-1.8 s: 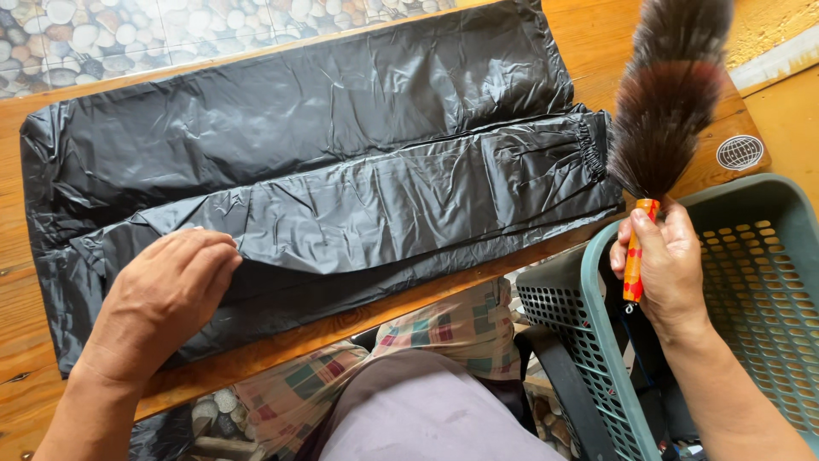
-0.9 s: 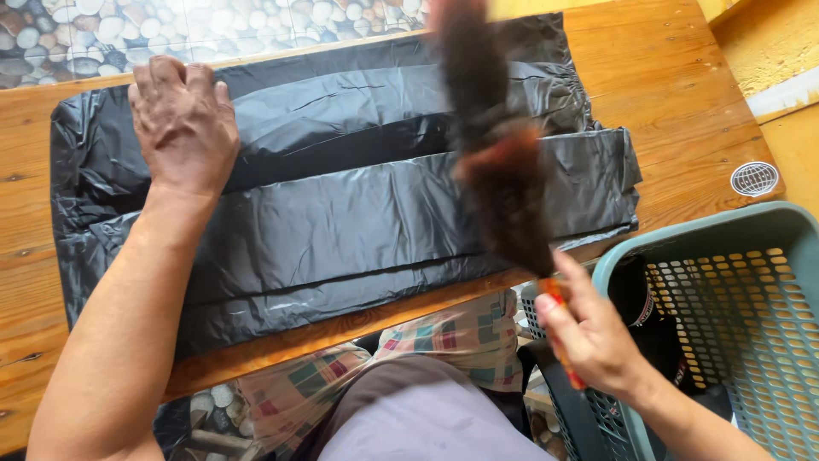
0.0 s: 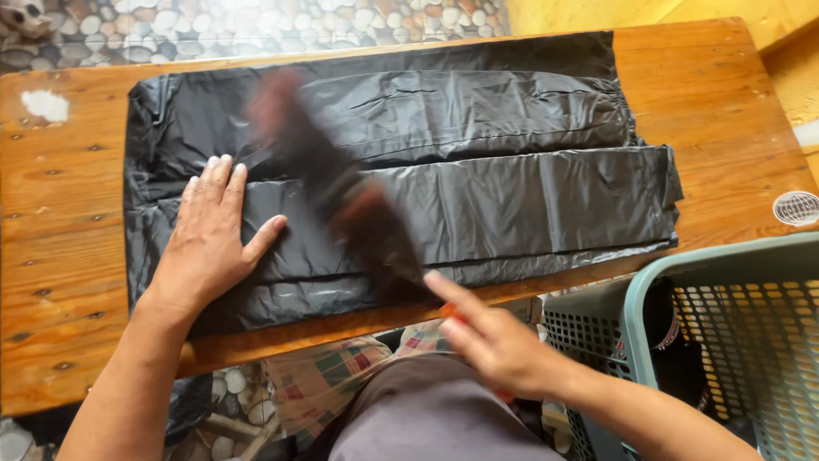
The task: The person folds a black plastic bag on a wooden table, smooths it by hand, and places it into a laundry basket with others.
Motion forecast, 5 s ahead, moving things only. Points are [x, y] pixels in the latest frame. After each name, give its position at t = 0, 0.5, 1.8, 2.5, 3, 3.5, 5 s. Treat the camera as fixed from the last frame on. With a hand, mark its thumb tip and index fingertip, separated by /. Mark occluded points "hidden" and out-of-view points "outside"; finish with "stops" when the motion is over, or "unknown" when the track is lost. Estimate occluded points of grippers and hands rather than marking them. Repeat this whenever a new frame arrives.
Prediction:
feather duster with orange handle: [367, 224] [341, 239] [750, 158] [719, 104] [674, 95] [416, 245] [323, 262]
black plastic-like folded garment: [403, 177] [411, 180] [414, 182] [401, 183] [386, 179] [403, 178] [416, 179]
left hand: [277, 233]/[244, 170] [276, 240]/[253, 220] [341, 218]/[333, 227] [323, 101]/[315, 76] [344, 196]/[321, 134] [338, 200]/[318, 140] [152, 119]/[187, 122]
right hand: [455, 329]/[439, 282] [432, 344]/[416, 289] [666, 258]/[679, 263] [649, 190]/[669, 162] [628, 178]/[645, 181] [516, 336]/[502, 285] [427, 356]/[413, 300]

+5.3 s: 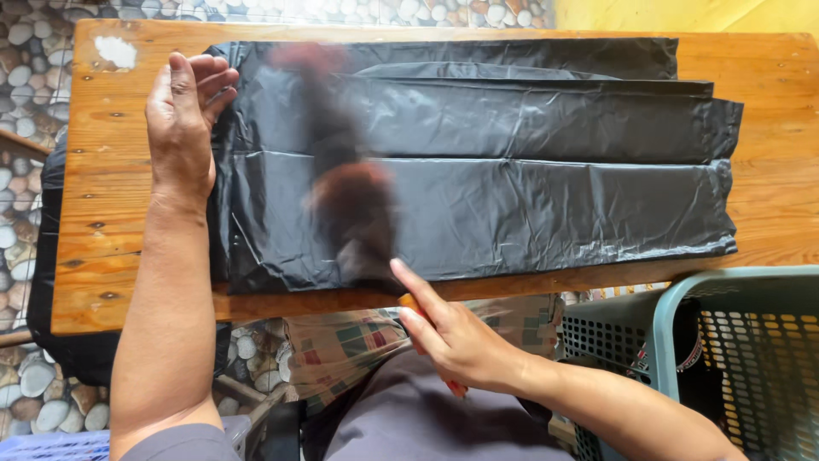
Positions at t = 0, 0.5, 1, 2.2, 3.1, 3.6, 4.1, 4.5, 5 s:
feather duster with orange handle: [354, 211] [466, 187] [754, 187] [725, 191] [310, 225] [290, 258] [387, 225] [761, 201] [750, 175]
black plastic-like folded garment: [467, 161] [458, 164] [440, 170] [435, 162] [458, 161] [467, 159] [457, 159] [446, 162] [436, 156]
left hand: [178, 67]/[218, 72] [270, 120]/[258, 107] [335, 128]/[326, 67] [386, 282]/[390, 233] [325, 289]/[307, 245] [318, 295]/[284, 253] [299, 254]/[280, 219] [366, 145]/[346, 98] [401, 81]/[389, 56]
right hand: [412, 314]/[405, 262] [515, 303]/[512, 258] [711, 270]/[708, 286] [676, 289]/[682, 294] [370, 324]/[357, 273] [384, 335]/[368, 279] [471, 323]/[458, 270] [720, 268]/[726, 276] [713, 250]/[713, 260]

